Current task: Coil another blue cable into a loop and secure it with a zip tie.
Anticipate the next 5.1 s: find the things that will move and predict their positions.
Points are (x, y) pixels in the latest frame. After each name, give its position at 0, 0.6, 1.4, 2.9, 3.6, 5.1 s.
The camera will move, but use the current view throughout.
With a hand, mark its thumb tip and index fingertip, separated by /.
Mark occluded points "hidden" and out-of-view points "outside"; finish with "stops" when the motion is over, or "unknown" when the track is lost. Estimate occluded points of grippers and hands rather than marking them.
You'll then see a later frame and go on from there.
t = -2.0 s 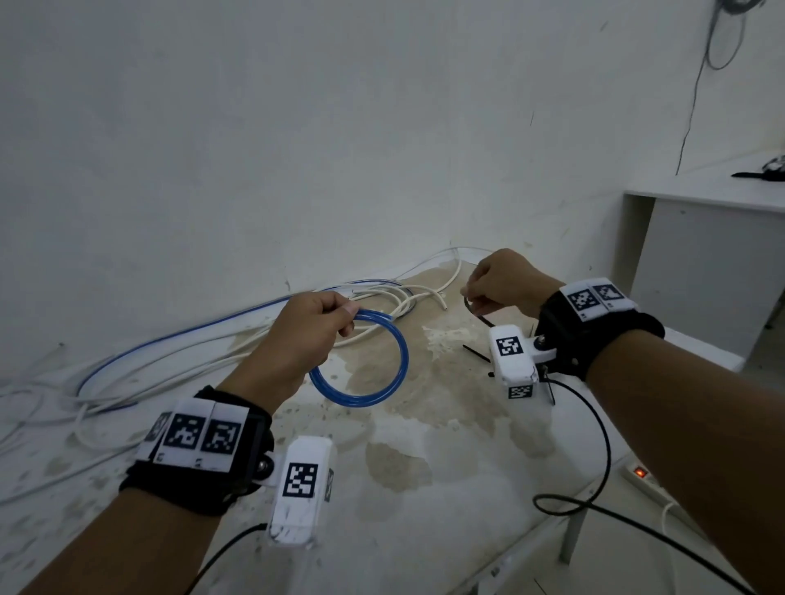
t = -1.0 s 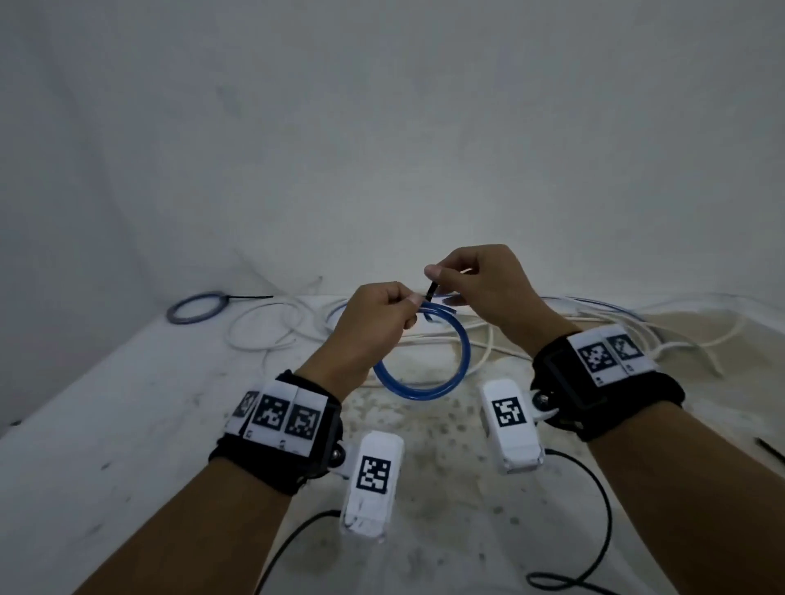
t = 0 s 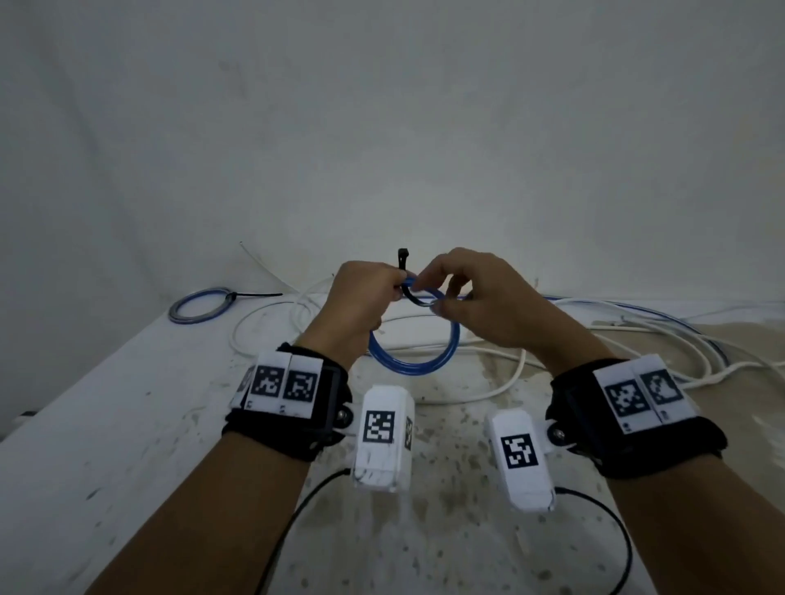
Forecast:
blue cable: (413, 329) (415, 349) (410, 351) (413, 371) (432, 358) (452, 367)
black zip tie: (405, 280) (415, 294) (410, 297) (435, 316) (448, 305) (468, 294)
left hand: (405, 279)/(412, 287) (409, 298)/(416, 303) (408, 297)/(406, 305) (427, 314)/(437, 327) (442, 302)/(461, 313) (450, 305)/(465, 306)
right hand: (429, 304)/(420, 290) (432, 272)/(420, 267) (428, 282)/(419, 276) (437, 296)/(430, 293) (448, 276)/(447, 282) (466, 248)/(463, 272)

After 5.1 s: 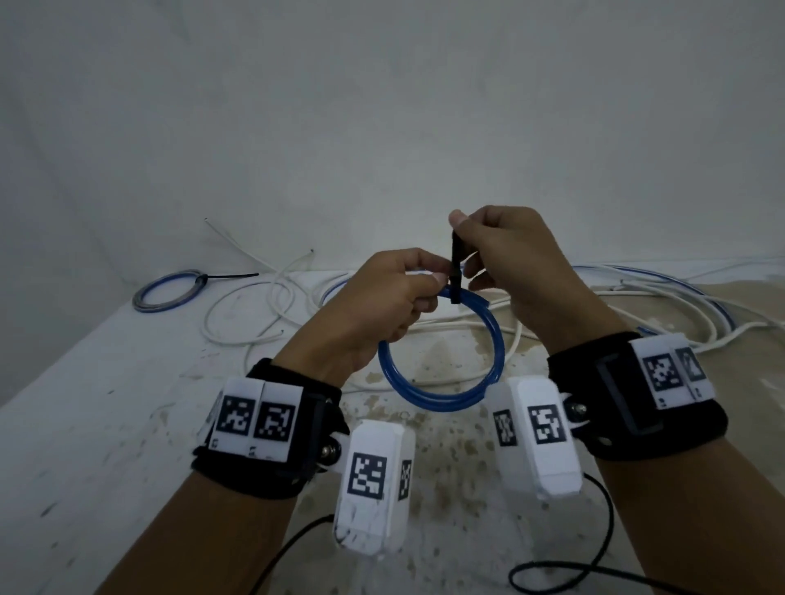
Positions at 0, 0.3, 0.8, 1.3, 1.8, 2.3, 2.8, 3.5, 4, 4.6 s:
blue cable: (442, 348) (437, 343) (438, 344) (431, 349) (428, 343) (432, 347) (438, 350) (407, 315) (339, 268) (254, 290)
black zip tie: (456, 265) (446, 244) (456, 247) (452, 252) (441, 251) (448, 251) (450, 255) (422, 234) (382, 187) (313, 204)
left hand: (437, 278)/(453, 279) (427, 274)/(440, 274) (434, 275)/(450, 281) (431, 282)/(443, 295) (420, 277)/(441, 277) (428, 281)/(445, 292) (433, 284)/(446, 303) (402, 239)/(409, 242) (271, 190)/(311, 231) (173, 227)/(212, 244)
right hand: (453, 212)/(450, 241) (436, 230)/(447, 254) (445, 241)/(460, 261) (443, 241)/(459, 265) (428, 248)/(434, 272) (434, 254)/(448, 275) (437, 258)/(449, 280) (417, 211)/(405, 262) (359, 151)/(337, 200) (262, 243)/(257, 255)

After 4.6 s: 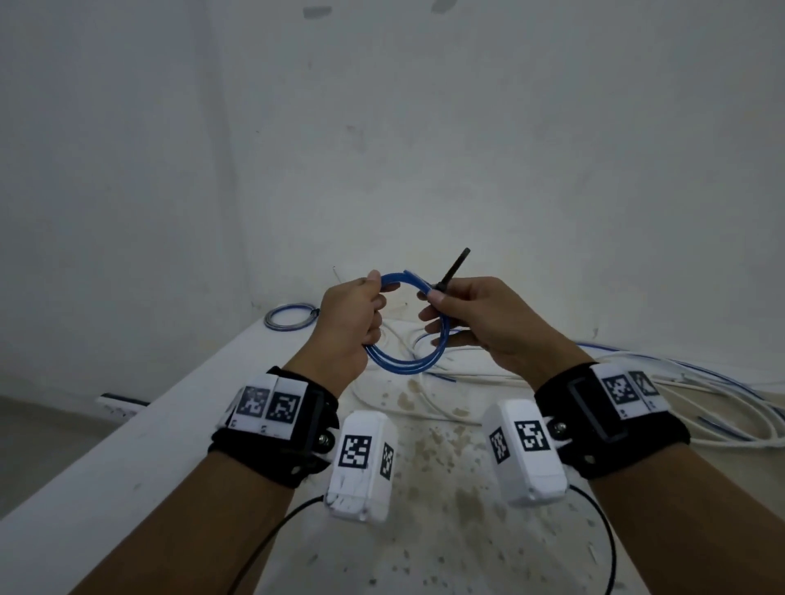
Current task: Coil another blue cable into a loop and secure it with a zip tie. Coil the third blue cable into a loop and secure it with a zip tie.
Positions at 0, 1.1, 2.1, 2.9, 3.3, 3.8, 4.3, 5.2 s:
blue cable: (406, 323) (283, 311) (296, 313) stops
black zip tie: (453, 271) hidden (338, 308) stops
blue cable: (626, 352) (626, 352) (626, 352) (626, 352) (582, 311) (593, 284) (605, 258) (636, 283)
left hand: (374, 273)/(397, 288) (259, 318)/(257, 325) (356, 310)/(359, 313) (440, 338)/(434, 327) (422, 338)/(419, 338) (436, 335)/(436, 335) (419, 347)/(410, 350) (443, 327)/(434, 340)
right hand: (430, 293)/(420, 299) (288, 323)/(304, 322) (437, 321)/(439, 328) (572, 351)/(578, 341) (575, 343)/(576, 337) (600, 322)/(604, 319) (614, 287)/(620, 292) (627, 230)/(631, 234)

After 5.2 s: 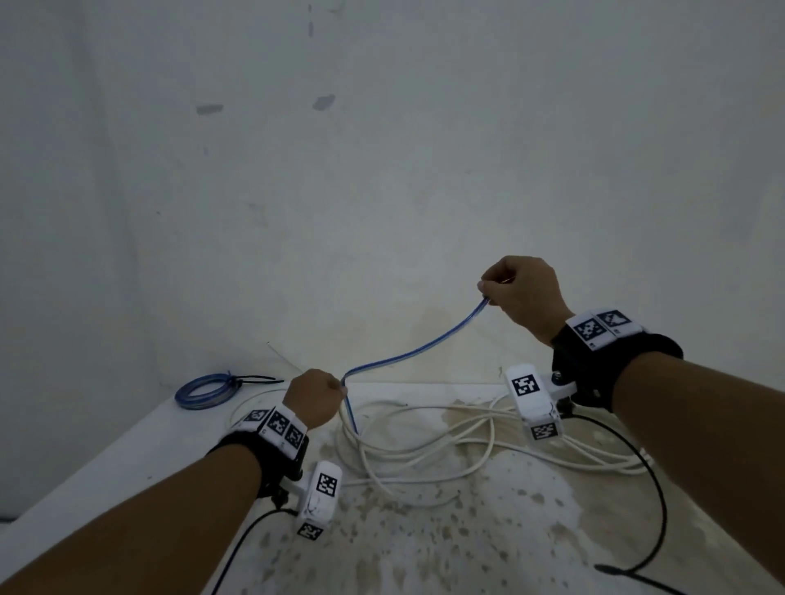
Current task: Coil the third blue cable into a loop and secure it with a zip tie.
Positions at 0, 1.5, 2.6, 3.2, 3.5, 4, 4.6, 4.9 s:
blue cable: (417, 351) (493, 400) (451, 444) (491, 387) (466, 360) (428, 396) (421, 387) (406, 391)
left hand: (345, 387)/(340, 402) (384, 347)/(395, 351) (369, 337)/(386, 332) (451, 354)/(443, 381) (430, 356)/(433, 367) (362, 360)/(365, 356) (387, 331)/(396, 332) (384, 329)/(393, 329)
right hand: (482, 284)/(485, 288) (590, 356)/(601, 364) (498, 303)/(490, 327) (556, 298)/(546, 291) (507, 315)/(498, 309) (531, 320)/(507, 338) (441, 296)/(445, 328) (414, 313)/(417, 338)

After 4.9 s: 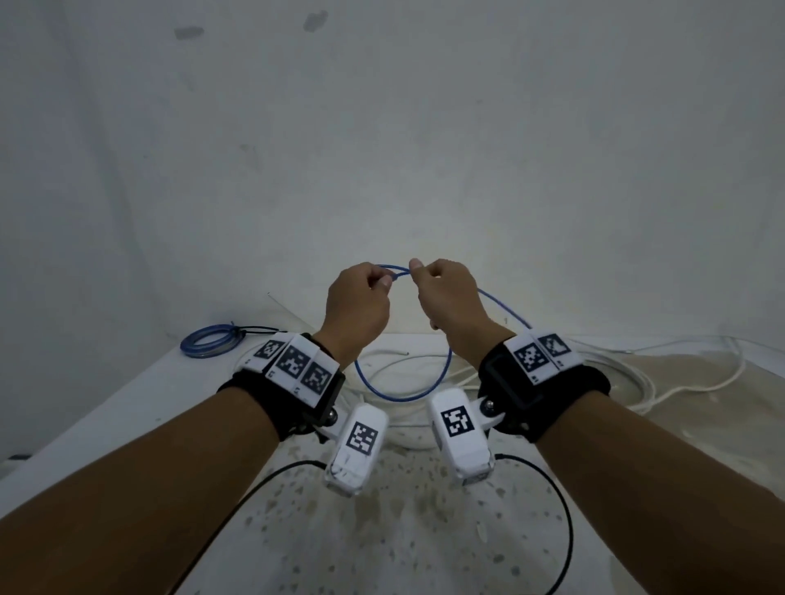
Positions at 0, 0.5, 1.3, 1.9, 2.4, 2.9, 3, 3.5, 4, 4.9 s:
blue cable: (404, 334) (421, 323) (404, 328) (400, 332) (390, 339) (400, 338) (404, 340) (421, 332) (442, 274) (489, 275)
left hand: (382, 273)/(393, 274) (377, 298)/(385, 301) (389, 286)/(401, 289) (389, 281)/(394, 299) (392, 286)/(396, 304) (402, 280)/(404, 303) (405, 280)/(407, 302) (399, 277)/(414, 295) (451, 341)/(446, 394) (450, 268)/(461, 267)
right hand: (414, 256)/(417, 282) (454, 258)/(438, 273) (416, 285)/(413, 283) (419, 289)/(414, 296) (437, 263)/(443, 273) (405, 297)/(415, 323) (406, 297)/(418, 319) (423, 286)/(426, 305) (467, 237)/(470, 255) (529, 237)/(518, 256)

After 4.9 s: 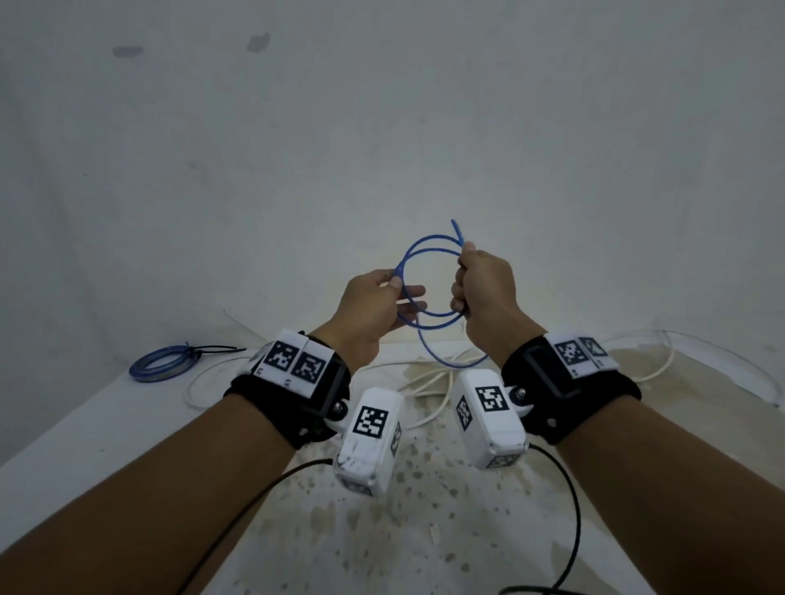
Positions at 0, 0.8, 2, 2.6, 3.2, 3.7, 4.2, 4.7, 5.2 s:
blue cable: (432, 283) (404, 281) (360, 318) (351, 308) (354, 304) (356, 317) (384, 285) (379, 289) (372, 301)
left hand: (394, 278)/(407, 277) (370, 259)/(379, 257) (367, 260)/(365, 283) (343, 251)/(345, 273) (341, 241)/(358, 259) (347, 255)/(359, 274) (338, 262)/(330, 287) (342, 299)/(356, 304) (328, 274)/(351, 266)
right hand: (467, 247)/(457, 265) (434, 262)/(429, 277) (378, 284)/(385, 302) (423, 242)/(412, 268) (374, 270)/(365, 279) (372, 279)/(357, 303) (422, 249)/(415, 274) (423, 262)/(409, 285) (401, 268)/(397, 293)

